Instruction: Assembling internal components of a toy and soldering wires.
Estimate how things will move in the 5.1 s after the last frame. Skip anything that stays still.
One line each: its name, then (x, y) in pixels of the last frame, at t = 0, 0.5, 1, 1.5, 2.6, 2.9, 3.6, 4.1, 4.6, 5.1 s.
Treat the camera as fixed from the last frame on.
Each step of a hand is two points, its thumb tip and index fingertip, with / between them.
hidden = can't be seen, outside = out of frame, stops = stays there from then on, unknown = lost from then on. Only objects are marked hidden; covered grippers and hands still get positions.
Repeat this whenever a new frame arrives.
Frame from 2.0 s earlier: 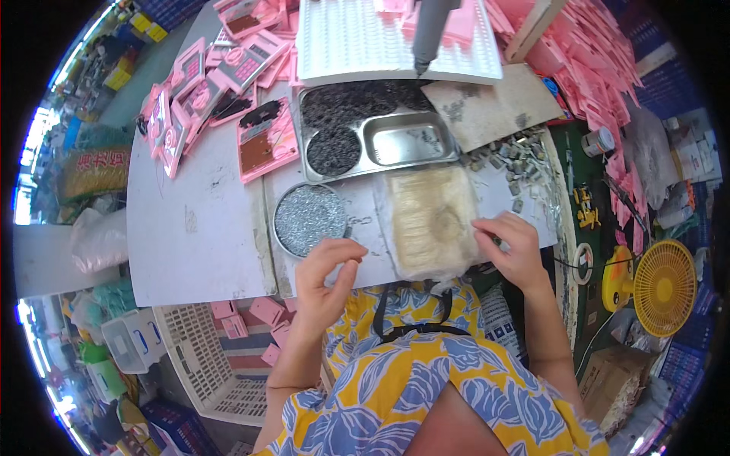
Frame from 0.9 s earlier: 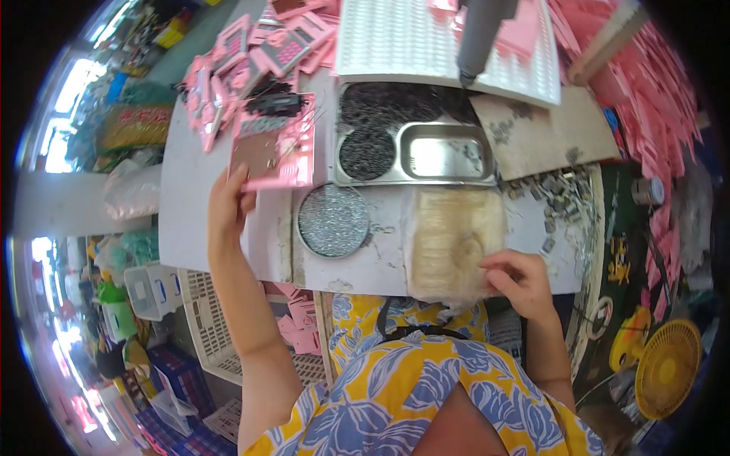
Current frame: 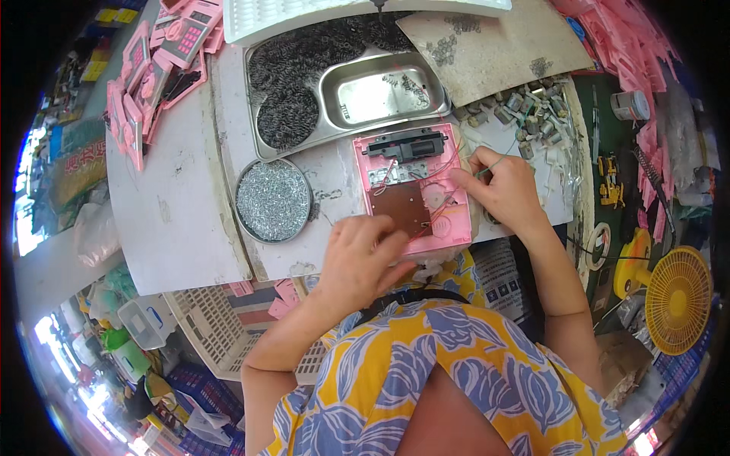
left hand: (406, 261)/(404, 241) (434, 229)/(429, 219) (434, 242)/(431, 235) (444, 248)/(445, 235) (445, 248)/(444, 221) (422, 251)/(427, 240) (423, 252)/(425, 244) stops
right hand: (455, 173)/(476, 176) (467, 179)/(457, 159) (471, 233)/(456, 216) (465, 243)/(458, 230) (473, 252)/(473, 241) (471, 251)/(470, 243) (468, 250)/(470, 241) (463, 245)/(463, 239) (468, 249)/(461, 240) (450, 187)/(475, 187)

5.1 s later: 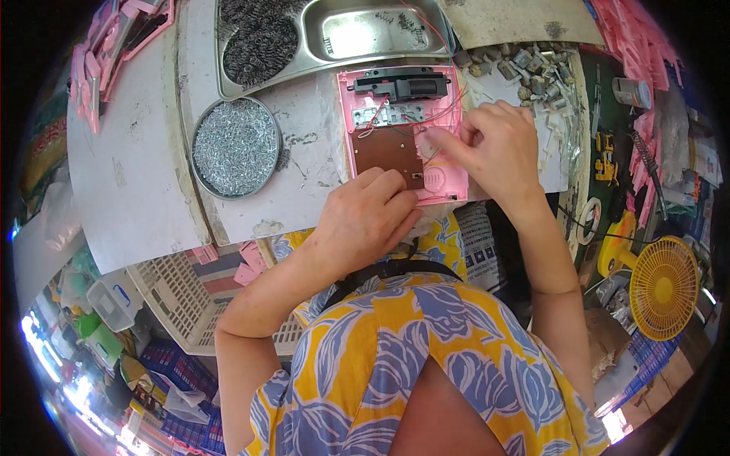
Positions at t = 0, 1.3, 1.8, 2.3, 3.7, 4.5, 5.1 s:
left hand: (410, 213)/(410, 204) (402, 238)/(408, 228) (372, 241)/(366, 242) (369, 219)/(369, 208) (376, 222)/(376, 211) (361, 218)/(365, 205) (361, 221)/(365, 208)
right hand: (444, 138)/(472, 141) (433, 227)/(427, 196) (380, 214)/(378, 204) (470, 149)/(472, 136) unknown

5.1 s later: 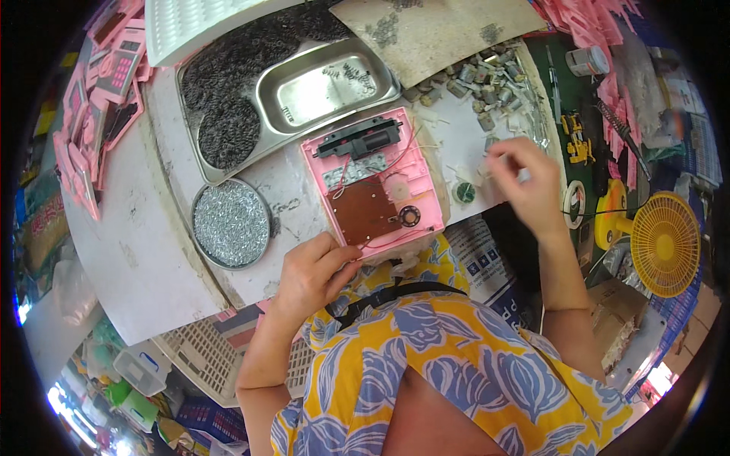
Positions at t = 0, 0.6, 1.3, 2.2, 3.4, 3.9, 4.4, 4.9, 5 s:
white plastic latch piece: (492, 163) (491, 158) (485, 143) (445, 233) (420, 185) stops
small silver motor: (493, 144) (493, 144) (493, 144) (493, 144) (493, 144) (493, 144) (469, 148) (456, 160) (480, 160)
left hand: (357, 263)/(358, 252) (353, 265)/(354, 249) (319, 119)/(316, 111) (412, 230)/(416, 221) (391, 224)/(396, 216) (393, 227)/(398, 214) (410, 213)/(403, 194) (429, 169)/(424, 168) (387, 59)/(384, 55)
right hand: (492, 170)/(493, 160) (494, 167)/(491, 151) (481, 161)/(481, 131) (460, 237)/(453, 209) (437, 193)/(435, 177) (424, 197)/(418, 180) (469, 160)/(469, 139) (448, 189)/(443, 142) (474, 187)/(468, 145)

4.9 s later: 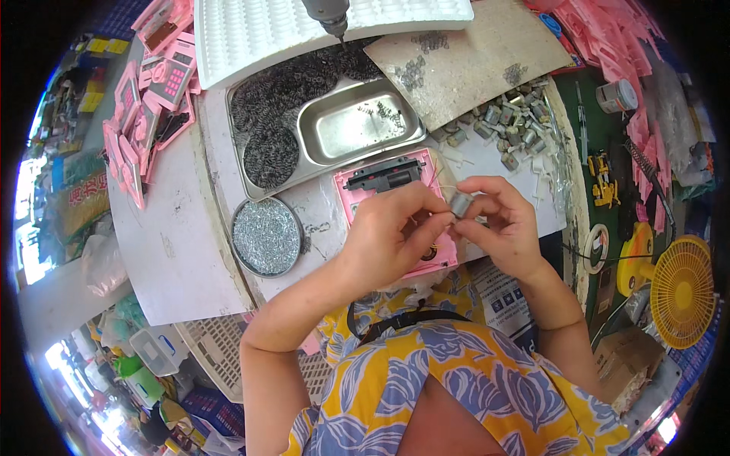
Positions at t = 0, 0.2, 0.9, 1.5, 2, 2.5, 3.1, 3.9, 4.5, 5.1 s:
small silver motor: (460, 204) (483, 203) (498, 196) (495, 232) (492, 231) (452, 255) (447, 268) (444, 263) (457, 249) (452, 234)
left hand: (439, 209)/(435, 208) (405, 103)/(403, 98) (410, 63)/(401, 59) (413, 212)/(416, 197) (410, 273)/(415, 262) (433, 275)/(424, 252) (427, 274)/(421, 265) (422, 268)/(428, 259) (416, 211)/(412, 201) (422, 245)/(416, 238)
right hand: (458, 228)/(456, 183) (483, 227)/(481, 185) (497, 220)/(490, 176) (498, 247)/(491, 221) (495, 245)/(491, 218) (462, 271)/(443, 231) (443, 284)/(443, 246) (452, 273)/(447, 255) (461, 260)/(463, 242) (459, 247)/(460, 230)

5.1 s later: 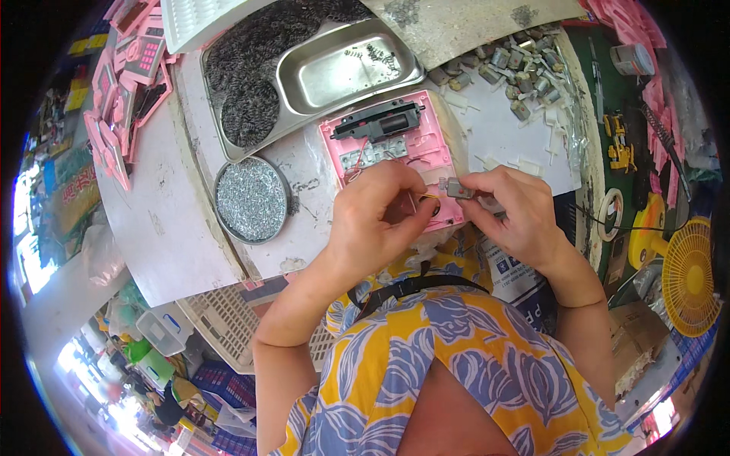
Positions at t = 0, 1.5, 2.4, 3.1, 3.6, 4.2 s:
small silver motor: (457, 188) (426, 143) (419, 144) (423, 143) stops
black-handled soldering iron: (668, 150) (668, 150) (668, 150) (668, 150) (668, 150) (676, 207)
left hand: (423, 201)/(416, 193) (343, 142)/(379, 135) (384, 197)/(386, 188) (419, 167)/(425, 155) (394, 161)/(395, 157) (406, 164)/(405, 161)
right hand: (466, 203)/(467, 184) (429, 159)/(429, 141) (423, 160)/(425, 151) (436, 168)/(443, 159) (488, 165)/(497, 157) (688, 218)/(681, 213)

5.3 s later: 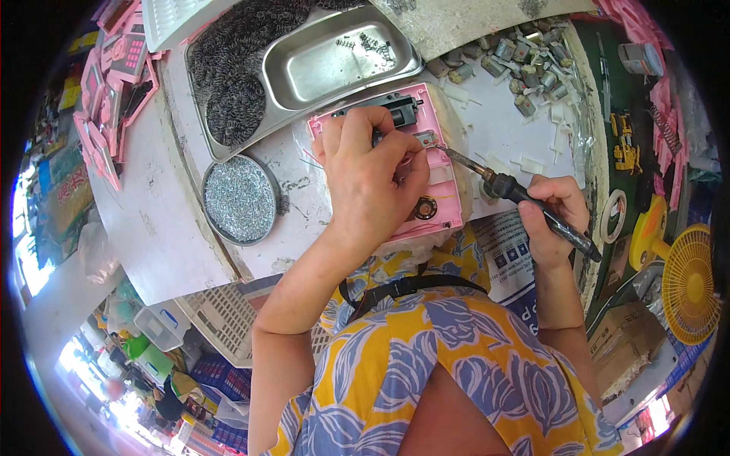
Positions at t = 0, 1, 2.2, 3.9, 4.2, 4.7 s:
black-handled soldering iron: (521, 198) (522, 199) (528, 190) (518, 186) (527, 183) (550, 167)
left hand: (413, 157)/(412, 148) (415, 157)/(412, 151) (417, 155)/(410, 153) (416, 150)/(411, 146) (420, 154)/(412, 144) (342, 182)/(340, 172)
right hand: (516, 204)/(532, 190) (514, 205)/(530, 191) (525, 198)/(543, 188) (513, 195)/(532, 185) (524, 193)/(543, 183) (557, 188)/(575, 175)

